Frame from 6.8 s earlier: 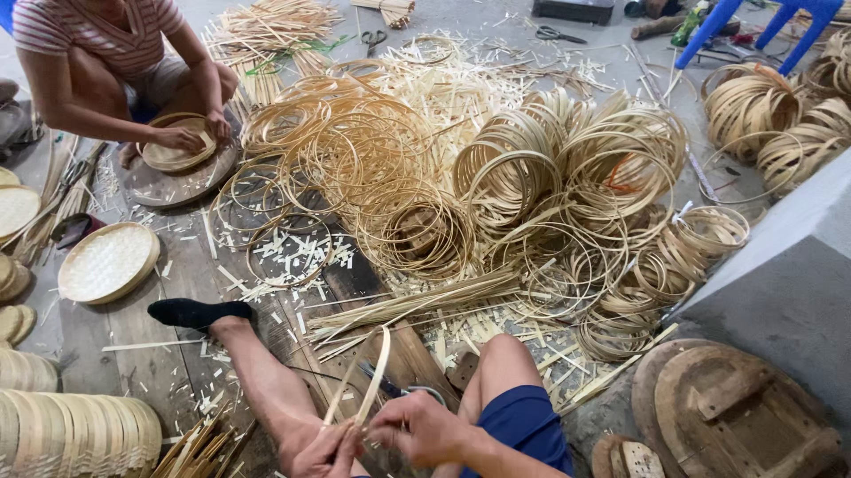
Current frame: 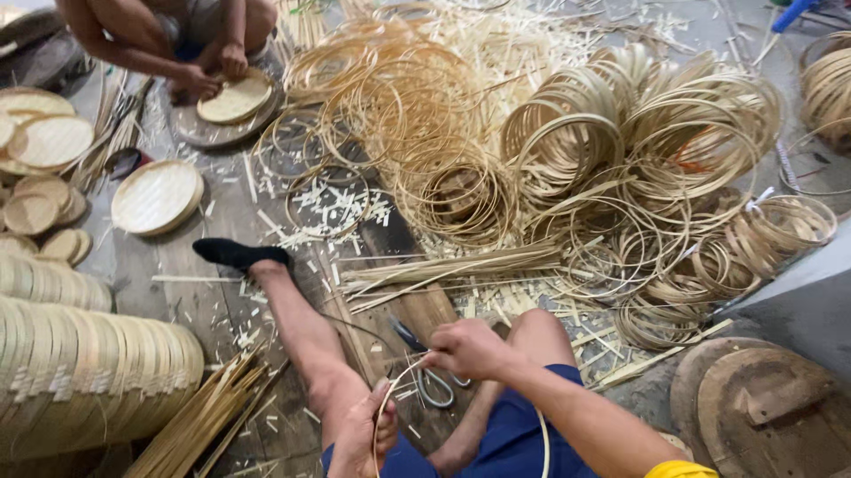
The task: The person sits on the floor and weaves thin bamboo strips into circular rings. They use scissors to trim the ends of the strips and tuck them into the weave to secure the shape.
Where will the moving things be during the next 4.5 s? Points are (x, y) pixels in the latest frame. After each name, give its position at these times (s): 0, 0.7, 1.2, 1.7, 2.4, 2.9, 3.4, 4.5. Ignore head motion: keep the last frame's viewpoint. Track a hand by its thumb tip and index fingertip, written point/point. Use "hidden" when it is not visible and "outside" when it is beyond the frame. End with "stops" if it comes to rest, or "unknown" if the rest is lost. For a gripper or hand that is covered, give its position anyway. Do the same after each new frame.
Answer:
flat bamboo strip: hidden hidden hidden (266, 429) (436, 375) (400, 356) (187, 423) (311, 468)
short thin bamboo tie: hidden hidden (462, 371) hidden hidden hidden hidden (369, 333)
left hand: (382, 383)/(389, 408) (293, 415)/(270, 409) (252, 443)/(247, 436) (281, 415)/(279, 415) outside outside outside/(53, 455) (257, 411)/(273, 421)
right hand: (422, 372)/(440, 359) (464, 254)/(456, 267) (485, 390)/(482, 399) (430, 368)/(420, 370) (578, 244)/(594, 225) (527, 230)/(537, 209) (439, 252)/(450, 220) (341, 387)/(308, 399)

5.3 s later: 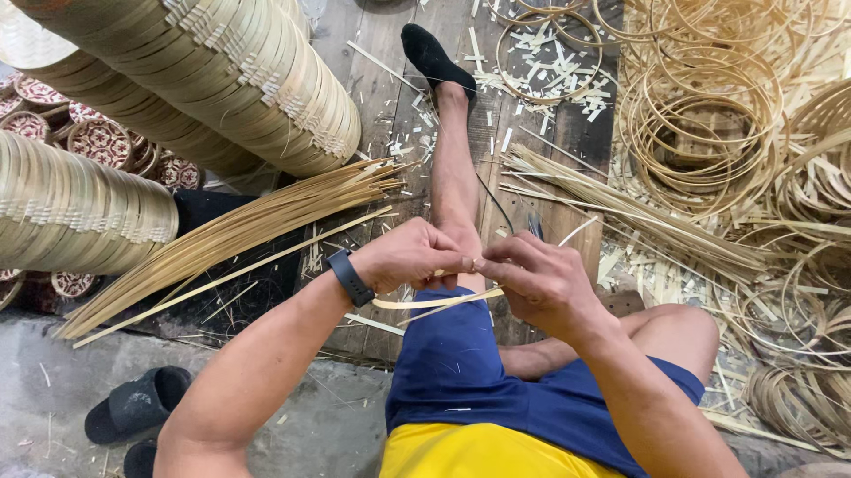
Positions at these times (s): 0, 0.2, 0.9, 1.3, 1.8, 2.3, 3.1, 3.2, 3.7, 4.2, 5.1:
flat bamboo strip: (436, 301) (450, 285) (517, 202) (576, 265) (547, 243) (636, 327) (608, 318) (613, 328) (552, 221) (574, 246) (529, 302)
short thin bamboo tie: (565, 239) (592, 238) (513, 256) (525, 261) hidden hidden hidden hidden hidden hidden hidden
left hand: (470, 260)/(458, 279) (472, 254)/(473, 271) (472, 241)/(484, 248) (529, 292)/(542, 293) (532, 275)/(535, 277) (561, 337)/(570, 338) (519, 291)/(522, 292) (519, 287)/(522, 287) (501, 254)/(507, 248) (506, 275)/(517, 263) (442, 290)/(443, 291)
right hand: (505, 270)/(482, 263) (509, 264)/(504, 243) (543, 275)/(548, 272) (523, 235)/(530, 234) (542, 275)/(543, 264) (549, 269)/(541, 281) (539, 281)/(539, 285) (529, 278)/(537, 295) (541, 305)/(535, 298) (548, 280)/(547, 281) (465, 295)/(465, 289)

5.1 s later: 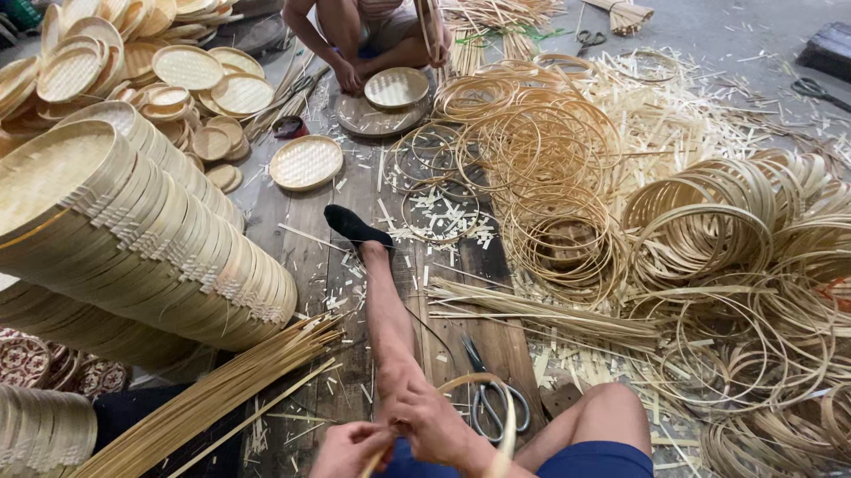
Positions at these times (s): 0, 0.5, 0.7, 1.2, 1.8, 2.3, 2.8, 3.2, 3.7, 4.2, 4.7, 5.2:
flat bamboo strip: (465, 418) (435, 400) (291, 416) (361, 388) (454, 416) (410, 425) (447, 373) (530, 399) (514, 428) (526, 428) (511, 414) (462, 350)
short thin bamboo tie: hidden hidden (424, 352) (410, 344) hidden hidden hidden (493, 408) (483, 404) (476, 393) (469, 382) (461, 370)
left hand: (384, 434)/(385, 435) (398, 399)/(404, 402) (377, 365)/(385, 364) (412, 358)/(419, 353) (427, 362)/(430, 356) (429, 358)/(434, 366) (418, 352)/(419, 350) (479, 396)/(477, 384) (473, 394)/(473, 386) (471, 395)/(467, 404) (445, 372)/(440, 391) (436, 372)/(436, 363)
right hand: (403, 431)/(401, 425) (416, 392)/(417, 374) (457, 356)/(446, 350) (426, 363)/(421, 347) (428, 361)/(430, 359) (441, 360)/(446, 358) (496, 352)/(496, 341) (499, 389)/(496, 407) (487, 419)/(500, 440) (481, 384)/(478, 384) (466, 364)/(457, 362) (482, 379)/(485, 392)

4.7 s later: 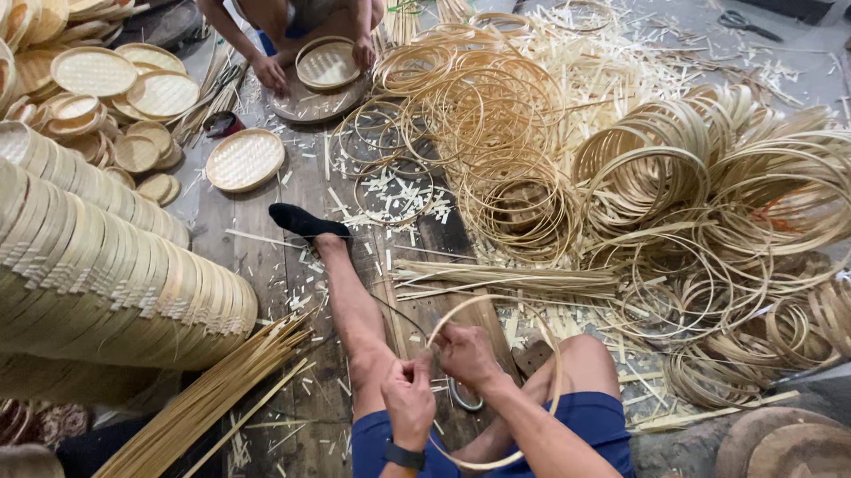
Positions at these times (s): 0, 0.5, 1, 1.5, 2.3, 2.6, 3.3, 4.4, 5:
flat bamboo strip: (492, 382) (436, 328) (402, 278) (412, 299) (496, 434) (499, 436) hidden hidden hidden
flat bamboo strip: hidden hidden hidden hidden hidden hidden hidden outside (281, 459)
left hand: (422, 351)/(420, 371) (412, 353)/(411, 345) (460, 349)/(458, 344) (386, 346)/(390, 341) (411, 348)/(413, 395) (407, 348)/(430, 392) (284, 412)/(261, 385) (280, 415)/(267, 383) (375, 412)/(367, 398)
right hand: (442, 340)/(433, 340) (458, 353)/(463, 366) (493, 355)/(493, 370) (508, 347)/(509, 341) (434, 398)/(439, 387) (440, 395)/(436, 381) (483, 338)/(485, 351) (459, 413)/(466, 427) (452, 345)/(451, 336)

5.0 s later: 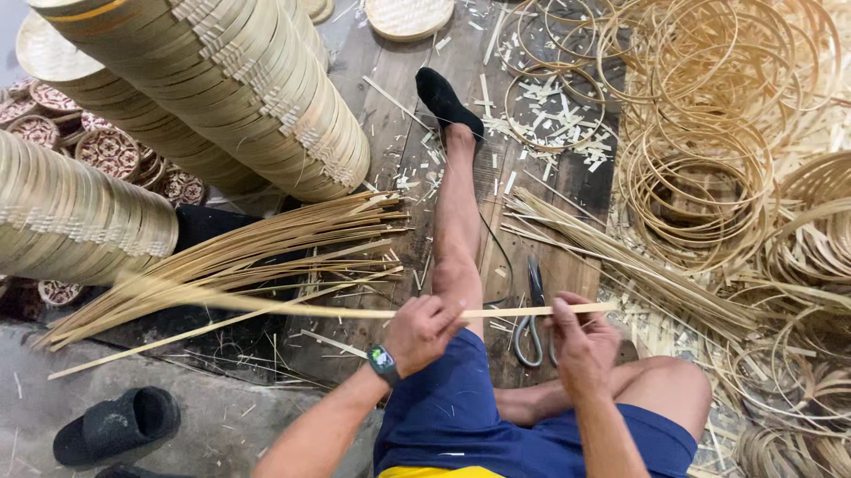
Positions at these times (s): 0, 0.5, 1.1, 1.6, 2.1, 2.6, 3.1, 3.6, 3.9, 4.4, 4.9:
flat bamboo strip: (366, 313) (519, 337) (451, 332) (454, 333) (533, 242) (529, 253) (564, 302) (563, 290) (607, 407) (560, 306) (529, 289)
short thin bamboo tie: hidden hidden hidden hidden (515, 289) (509, 295) (512, 307) (532, 329) (529, 337) (524, 352) hidden
left hand: (460, 323)/(459, 307) (285, 312)/(286, 308) (456, 263)/(459, 274) (481, 287)/(474, 297) (480, 273)/(490, 282) (489, 289)/(500, 295) (515, 329)/(522, 334) (520, 313)/(526, 324) (554, 393)/(567, 391) (520, 331)/(538, 326) (472, 321)/(465, 300)
right hand: (560, 306)/(561, 295) (788, 327)/(831, 329) (517, 297)/(492, 282) (518, 305)/(497, 293) (538, 290)/(532, 281) (525, 302)/(531, 305) (532, 311)/(542, 304) (546, 356)/(537, 355) (562, 356)/(558, 371) (533, 353)/(531, 343) (465, 306)/(459, 297)

